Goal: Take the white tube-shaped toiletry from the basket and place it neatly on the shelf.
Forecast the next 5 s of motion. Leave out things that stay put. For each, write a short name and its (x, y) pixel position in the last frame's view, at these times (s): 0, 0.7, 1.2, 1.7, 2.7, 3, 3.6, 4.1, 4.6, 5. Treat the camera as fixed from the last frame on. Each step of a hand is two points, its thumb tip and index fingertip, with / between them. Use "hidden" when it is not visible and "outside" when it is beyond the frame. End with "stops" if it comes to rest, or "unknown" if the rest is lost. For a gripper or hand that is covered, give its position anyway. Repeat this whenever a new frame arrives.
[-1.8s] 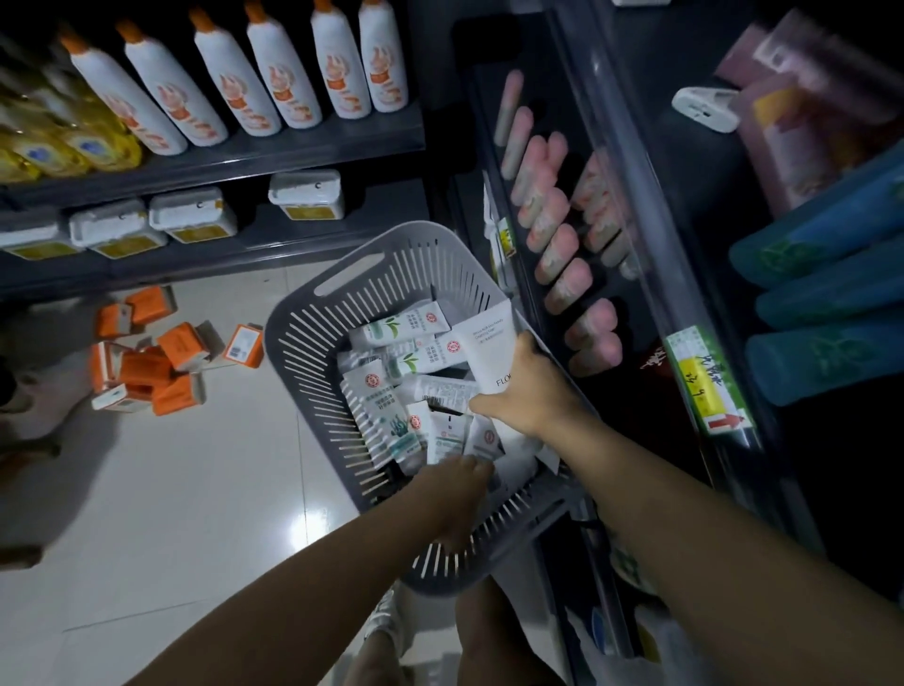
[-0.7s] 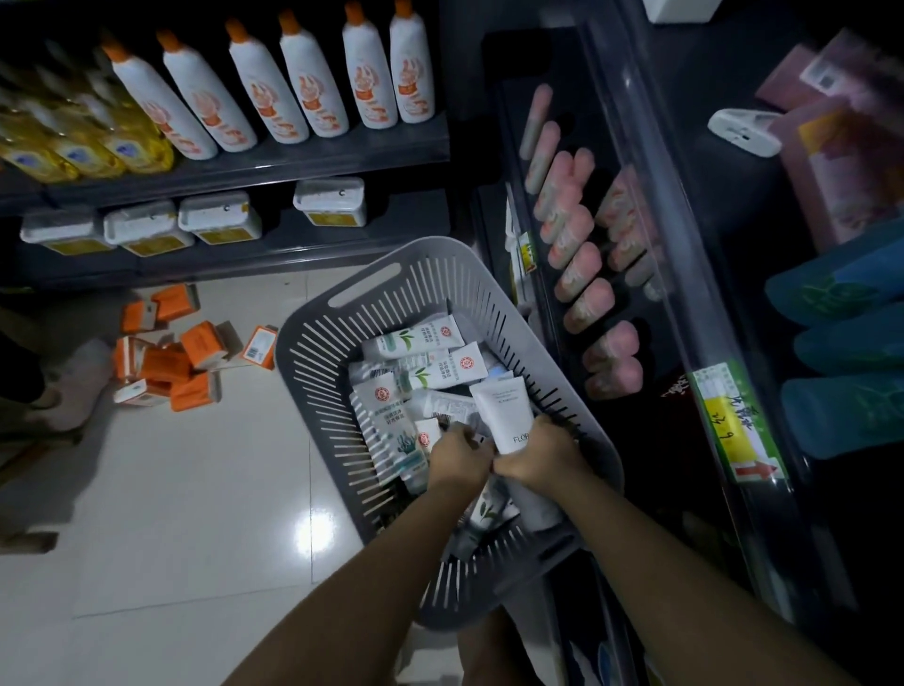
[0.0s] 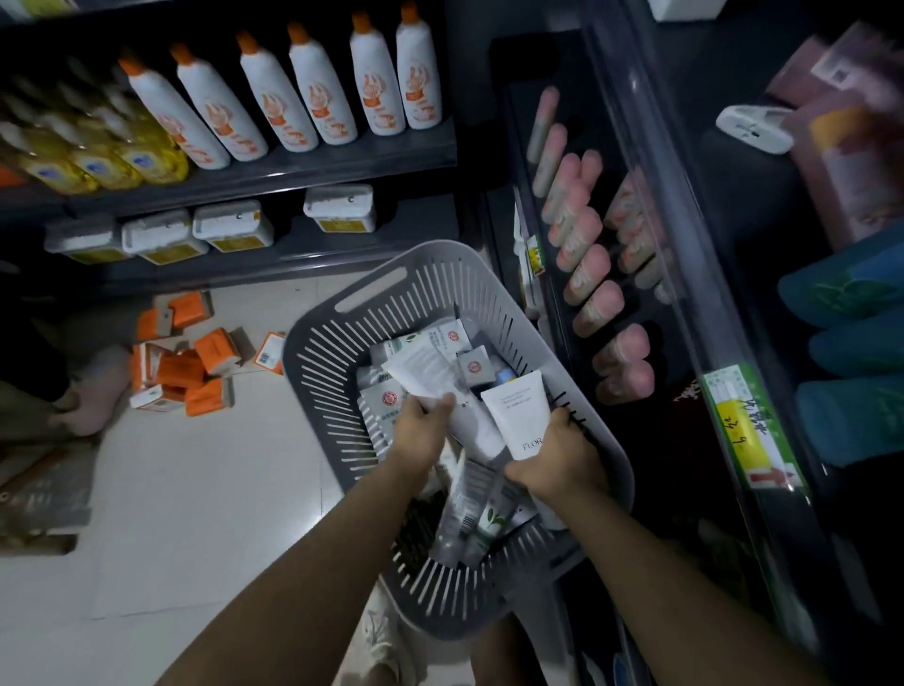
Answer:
white FLORAL tube: (530, 441) outside hidden hidden hidden hidden hidden hidden hidden hidden
white FLORAL tube: (445, 399) (189, 657) hidden hidden hidden hidden hidden hidden hidden hidden
left hand: (450, 393)/(444, 400) (329, 566)/(363, 549) unknown
right hand: (509, 464)/(552, 423) (498, 669)/(652, 660) unknown

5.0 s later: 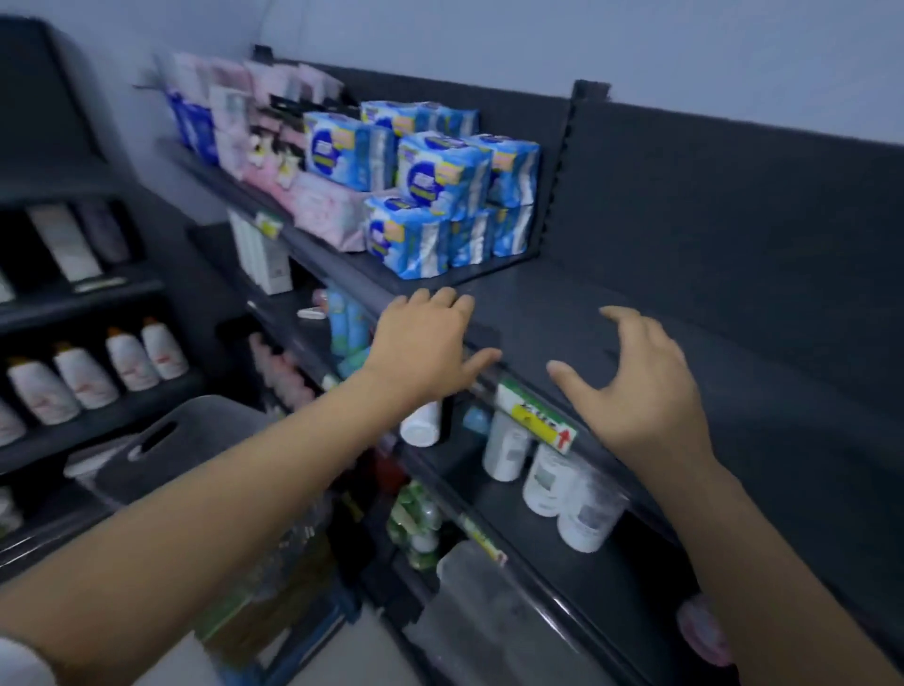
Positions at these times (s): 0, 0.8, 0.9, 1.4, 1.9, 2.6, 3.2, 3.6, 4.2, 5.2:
short white tube with blue logo: hidden (252, 453) (252, 453) (279, 471) (292, 489) (224, 456) (145, 464) (167, 472) (190, 486) (178, 430)
left hand: (501, 350)/(467, 305) (173, 403)/(145, 392) (174, 421)/(148, 409) (197, 460)/(173, 457) (230, 501)/(213, 489) (240, 481)/(221, 475) (156, 462)/(168, 459) (174, 466)/(183, 471) (210, 482)/(176, 485) (195, 434)/(172, 428)
right hand: (556, 363)/(602, 309) (225, 415)/(246, 399) (231, 430)/(250, 413) (266, 475)/(282, 462) (292, 481)/(293, 476) (226, 423)/(211, 416) (229, 534)/(244, 522) (263, 514)/(274, 507) (268, 524)/(275, 509) (237, 438)/(251, 417)

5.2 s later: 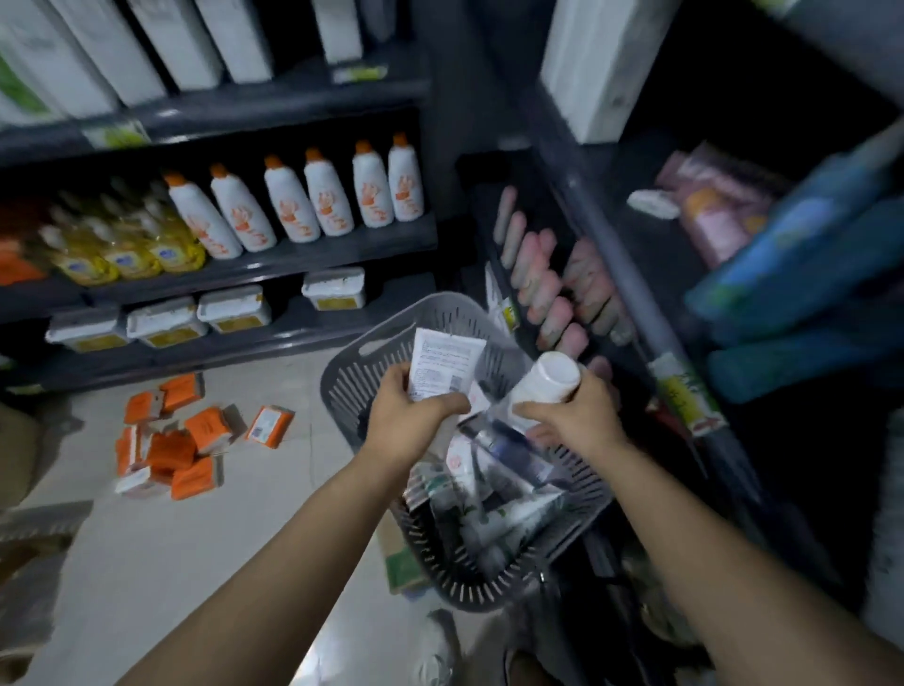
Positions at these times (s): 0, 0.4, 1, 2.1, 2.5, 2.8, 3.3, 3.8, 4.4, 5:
short white tube with blue logo: (444, 382) (795, 67) hidden hidden hidden hidden hidden hidden hidden hidden

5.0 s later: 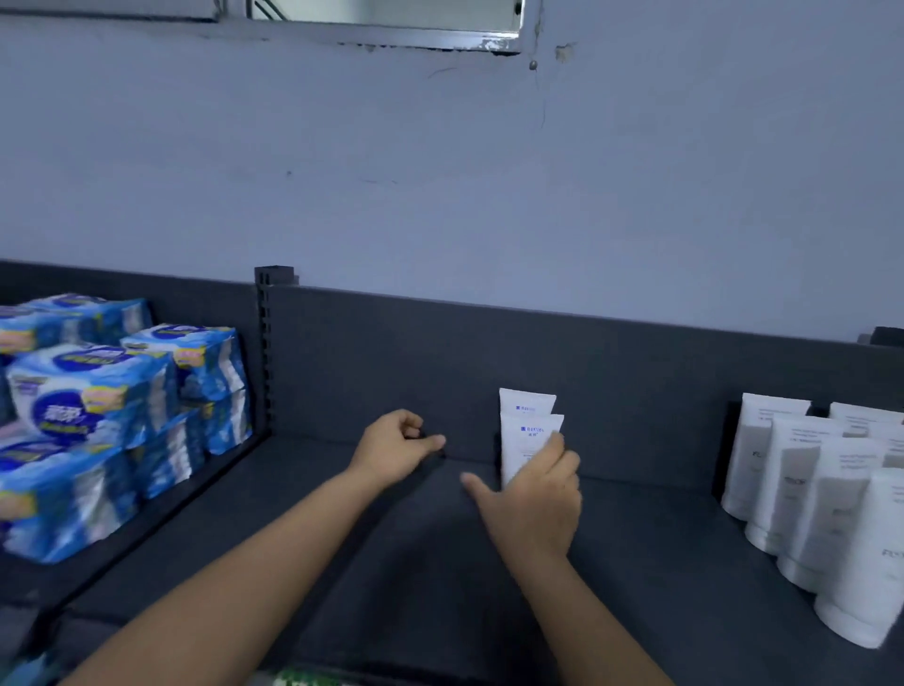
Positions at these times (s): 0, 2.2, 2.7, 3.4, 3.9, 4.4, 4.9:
white tube with red logo and aloe print: hidden outside outside outside (131, 546) (559, 492) (649, 451)
white tube with red logo and green leaves: hidden outside outside outside outside (707, 534) (790, 531)
left hand: (443, 438)/(423, 429) outside outside outside (143, 598)/(85, 503) (608, 532)/(574, 458) (687, 471)/(662, 438)
right hand: (459, 481)/(555, 439) outside outside outside (138, 608)/(131, 531) (632, 524)/(653, 495) (699, 539)/(733, 511)

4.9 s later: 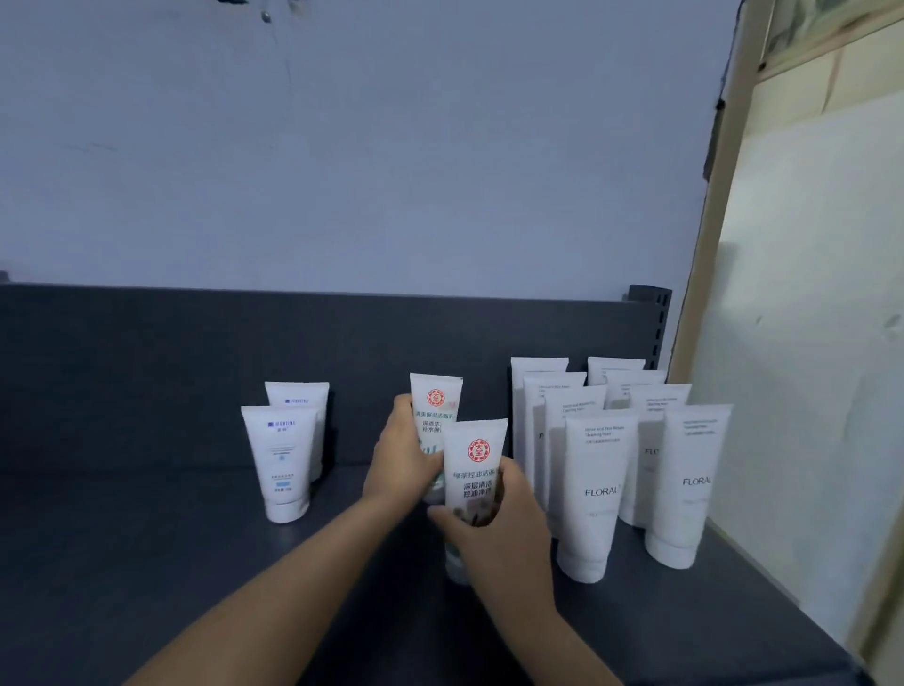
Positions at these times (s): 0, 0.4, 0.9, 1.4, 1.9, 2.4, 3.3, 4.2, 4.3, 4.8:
white tube with red logo and aloe print: (435, 429) (441, 423) (458, 407) (454, 388) stops
white tube with red logo and green leaves: (472, 494) (466, 493) (464, 493) (462, 446) (466, 431) (469, 419) stops
left hand: (454, 444)/(430, 414) (451, 461)/(440, 455) (459, 450)/(447, 454) (406, 500)/(394, 450) (327, 527)/(314, 471) outside unknown
right hand: (429, 515)/(464, 479) (434, 544)/(466, 520) (428, 535)/(460, 511) (436, 498)/(468, 468) (420, 483)/(494, 440) (19, 601)/(73, 501) unknown

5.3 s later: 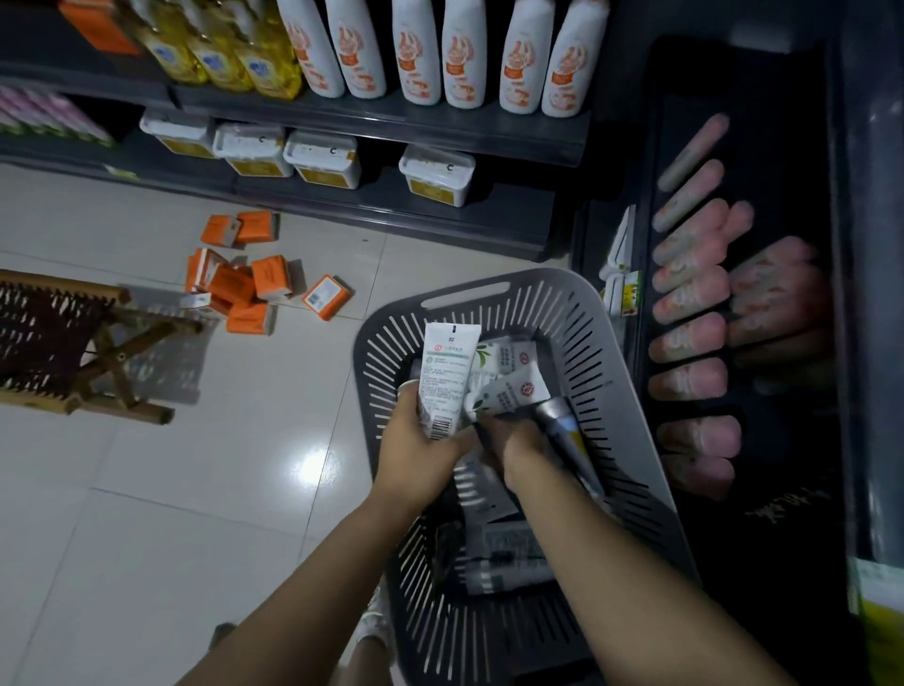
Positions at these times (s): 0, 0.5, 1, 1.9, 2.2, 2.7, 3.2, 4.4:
white tube with green leaves and blue band: (445, 385) (441, 388) (448, 441) hidden hidden hidden hidden hidden
white tube with red logo and green leaves: (508, 395) (523, 387) (561, 486) hidden hidden hidden hidden hidden
left hand: (469, 436)/(448, 393) (474, 425)/(452, 394) (490, 494)/(481, 429) unknown
right hand: (468, 415)/(479, 429) (478, 399)/(505, 405) (493, 518)/(554, 519) unknown

